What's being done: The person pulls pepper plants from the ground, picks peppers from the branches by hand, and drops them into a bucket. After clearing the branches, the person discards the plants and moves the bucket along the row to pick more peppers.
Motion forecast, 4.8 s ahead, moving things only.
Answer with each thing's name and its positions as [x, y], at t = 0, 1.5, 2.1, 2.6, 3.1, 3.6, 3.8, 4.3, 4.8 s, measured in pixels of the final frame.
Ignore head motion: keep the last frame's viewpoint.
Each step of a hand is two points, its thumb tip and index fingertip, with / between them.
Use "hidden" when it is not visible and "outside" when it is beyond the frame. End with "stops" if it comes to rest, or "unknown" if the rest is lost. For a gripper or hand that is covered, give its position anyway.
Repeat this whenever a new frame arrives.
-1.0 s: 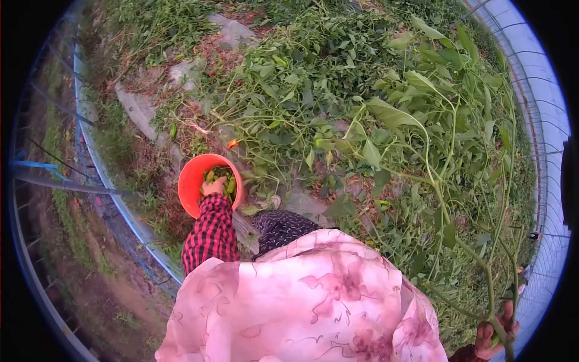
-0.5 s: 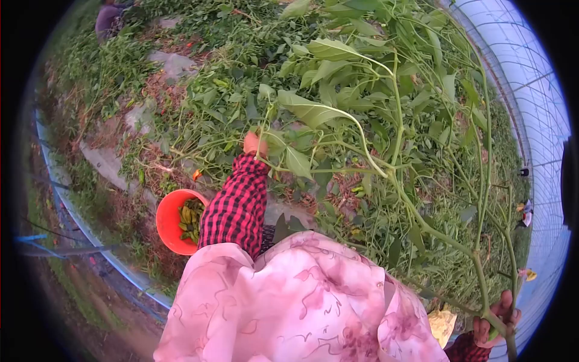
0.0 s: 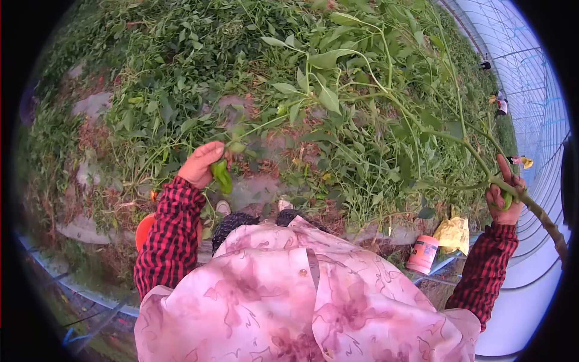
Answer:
large pepper plant with thick stem: [403, 109] [449, 121] [370, 172] [370, 172] hidden hidden hidden hidden hidden
long green pepper: [222, 176] hidden [229, 222] [268, 227] [182, 261] hidden hidden hidden hidden
leafy pepper branch: hidden hidden hidden hidden [156, 136] [156, 136] [149, 138] [216, 115] [250, 135]
pale yellow-green pepper: hidden hidden hidden hidden hidden hidden hidden [156, 121] [180, 123]
left hand: [217, 150]/[224, 149] [181, 192]/[175, 190] [228, 200]/[224, 202] [267, 210]/[274, 205] [164, 256]/[170, 255] [185, 268]/[187, 267] [189, 268]/[190, 267] [177, 259]/[177, 259] [178, 250]/[179, 250]
right hand: [518, 174]/[499, 156] [465, 175]/[456, 170] [350, 235]/[349, 229] [269, 204]/[265, 197] [203, 207]/[204, 210] [146, 151]/[156, 159] [159, 150]/[159, 152] [239, 121]/[236, 130] [286, 141]/[280, 150]

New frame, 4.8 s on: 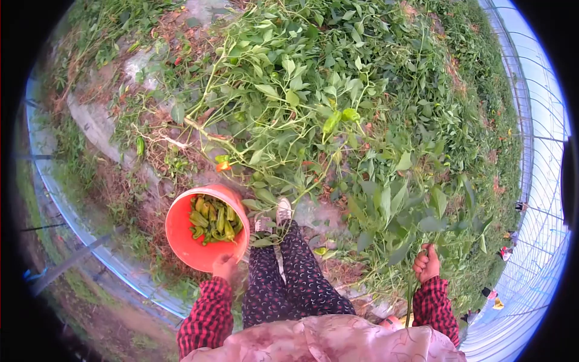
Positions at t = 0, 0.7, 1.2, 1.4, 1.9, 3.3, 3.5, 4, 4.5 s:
leafy pepper branch: [398, 204] [395, 230] [387, 247] [381, 240] [338, 236] [333, 240] [332, 241] [358, 248] hidden
pale yellow-green pepper: [331, 123] [328, 132] [343, 156] [350, 182] [318, 208] [289, 199] [285, 201] [228, 192] hidden
left hand: [234, 257]/[232, 254] [347, 160]/[319, 161] [347, 171]/[346, 167] [352, 198]/[352, 192] [329, 214]/[328, 215] [306, 206]/[290, 201] [304, 207]/[282, 201] [242, 190]/[227, 188] [222, 234]/[211, 235]
right hand: [434, 245]/[426, 248] [398, 302]/[403, 288] [393, 298]/[395, 289] [372, 292]/[364, 287] [342, 233]/[341, 232] [351, 248]/[352, 256] [350, 247]/[353, 256] [387, 227]/[383, 234] [312, 157]/[310, 158]

